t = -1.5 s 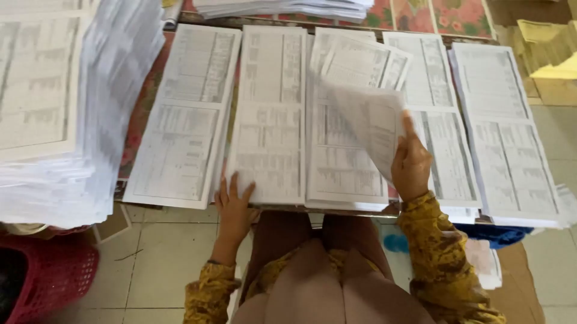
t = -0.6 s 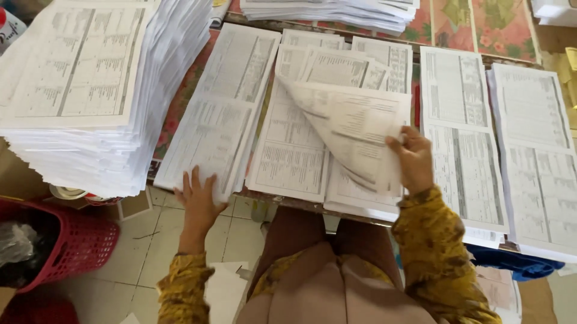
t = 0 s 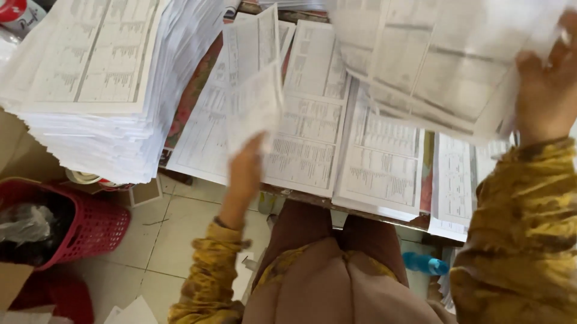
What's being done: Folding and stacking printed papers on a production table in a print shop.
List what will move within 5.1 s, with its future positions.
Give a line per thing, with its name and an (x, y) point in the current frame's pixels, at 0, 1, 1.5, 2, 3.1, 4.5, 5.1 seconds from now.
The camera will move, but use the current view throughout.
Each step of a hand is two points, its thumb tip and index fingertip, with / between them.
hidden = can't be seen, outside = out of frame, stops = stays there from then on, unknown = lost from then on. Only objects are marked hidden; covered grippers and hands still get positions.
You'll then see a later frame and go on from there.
set of printed sheets: (428, 59) (332, 124) (313, 128) (301, 135) (403, 144) (358, 181) (378, 176)
left hand: (255, 153)/(263, 132) (256, 218)/(259, 214) (262, 210)/(276, 188) (272, 207)/(274, 202) (243, 140)/(251, 119) (277, 154)/(271, 147) (255, 161)/(260, 150)
right hand: (525, 55)/(560, 12) (327, 185)/(321, 161) (293, 210)/(281, 194) (358, 181)/(354, 167) outside (461, 204)/(468, 190) (495, 214)/(500, 228)

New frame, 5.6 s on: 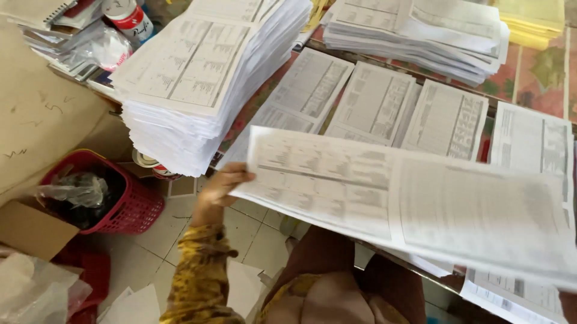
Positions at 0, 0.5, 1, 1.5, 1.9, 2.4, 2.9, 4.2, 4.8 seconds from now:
set of printed sheets: (395, 198) (206, 14) (212, 24) hidden hidden hidden hidden (172, 97) (172, 97)
set of printed sheets: outside outside outside outside outside outside outside (407, 135) (401, 143)
left hand: (251, 177)/(261, 171) (132, 101)/(135, 108) (152, 90)/(148, 98) unknown
right hand: (573, 262)/(554, 248) (531, 277)/(526, 275) (530, 277)/(527, 273) (559, 295)/(560, 287) outside outside outside (345, 200)/(343, 196) (436, 177)/(447, 159)

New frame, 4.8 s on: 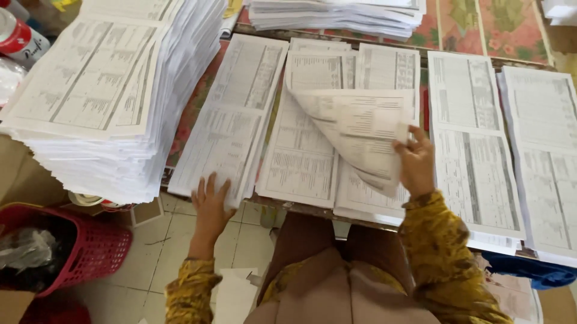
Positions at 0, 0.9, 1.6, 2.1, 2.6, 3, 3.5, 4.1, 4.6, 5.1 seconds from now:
set of printed sheets: (352, 121) (304, 110) (307, 129) (305, 127) (305, 127) (308, 124) (351, 105) (304, 123) (299, 142) (301, 155)
single printed sheet: hidden hidden hidden hidden hidden (259, 217) (193, 167) (206, 137) (311, 98) (311, 98)
left hand: (234, 211)/(229, 181) (290, 211)/(298, 199) (271, 221)/(271, 218) (271, 213)/(273, 207) (277, 211)/(272, 206) (272, 215)/(277, 212) (184, 216)/(188, 211) (203, 202)/(200, 197) (246, 216)/(234, 207) (273, 231)/(278, 236)
right hand: (393, 142)/(399, 123) (291, 167)/(273, 167) (291, 204)/(284, 197) (283, 222)/(288, 207) (287, 213)/(290, 207) (301, 197)/(301, 199) (378, 140)/(381, 152) (313, 204)/(299, 195) (297, 217)/(278, 207) (343, 201)/(340, 186)

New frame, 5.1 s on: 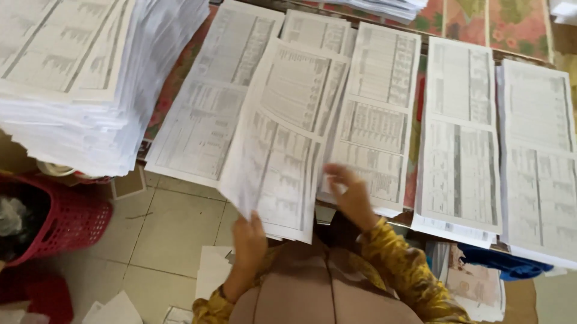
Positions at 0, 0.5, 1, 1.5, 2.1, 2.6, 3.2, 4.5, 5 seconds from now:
set of printed sheets: (287, 135) (298, 141) (374, 158) (394, 148) (369, 177) (360, 175) (390, 156) outside outside
left hand: (252, 211)/(257, 217) (151, 220)/(156, 202) (218, 152)/(220, 140) (264, 140)/(261, 128) (263, 147)/(250, 137) (269, 145)/(258, 137) (249, 134)/(252, 128) (30, 77)/(16, 70) (57, 89)/(44, 91)
right hand: (326, 185)/(324, 169) (411, 153)/(377, 155) (520, 191)/(516, 183) (482, 193)/(480, 197) (461, 201)/(481, 189) (453, 196)/(460, 187) (502, 208)/(509, 203) (472, 194)/(467, 192) (472, 193)/(468, 190)

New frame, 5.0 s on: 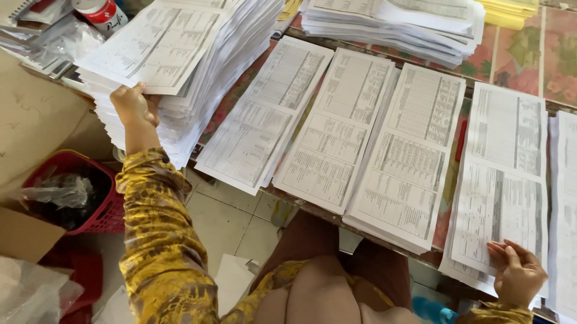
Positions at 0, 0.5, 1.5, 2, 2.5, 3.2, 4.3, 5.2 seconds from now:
set of printed sheets: (568, 198) (568, 198) outside (557, 191) (546, 161) (422, 136) (372, 126) (324, 128)
single printed sheet: (269, 108) (269, 108) (269, 108) (269, 108) (269, 108) (269, 108) (258, 114) hidden
left hand: (144, 96)/(136, 97) (171, 120)/(168, 117) (442, 270)/(454, 265) (464, 259)/(463, 259) (361, 235)/(367, 207) (343, 210)/(343, 175) (228, 187)/(235, 180) (288, 231)/(290, 208)
right hand: (508, 246)/(503, 243) (494, 240)/(494, 237) outside (470, 270)/(472, 263) (486, 228)/(487, 213) (429, 201)/(427, 185) (415, 158)/(423, 149) (304, 199)/(288, 185)

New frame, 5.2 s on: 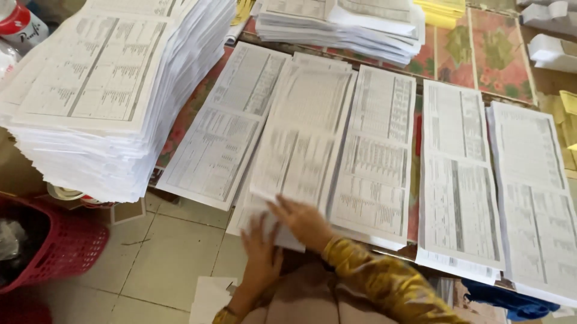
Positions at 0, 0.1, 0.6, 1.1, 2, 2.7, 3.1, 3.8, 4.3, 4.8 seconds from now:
set of printed sheets: (302, 140) (303, 151) (302, 151) (250, 153) (383, 183) (353, 211) (350, 214) (388, 185) (369, 217) (163, 51)
left hand: (274, 246)/(273, 223) (259, 248)/(237, 227) (264, 226)/(272, 216) (155, 248)/(160, 222) (238, 169)/(245, 152) (277, 183)/(258, 174) (275, 185)/(261, 181) (252, 161)/(256, 145) (252, 182)/(262, 177) (93, 142)/(96, 137)
right hand: (287, 212)/(269, 200) (288, 229)/(266, 215) (275, 240)/(265, 215) (381, 190)/(366, 191) (518, 248)/(515, 262) (468, 243)/(474, 229) (453, 240)/(461, 228) (523, 246)/(524, 264) (495, 249)/(492, 247) (453, 227)/(445, 220)

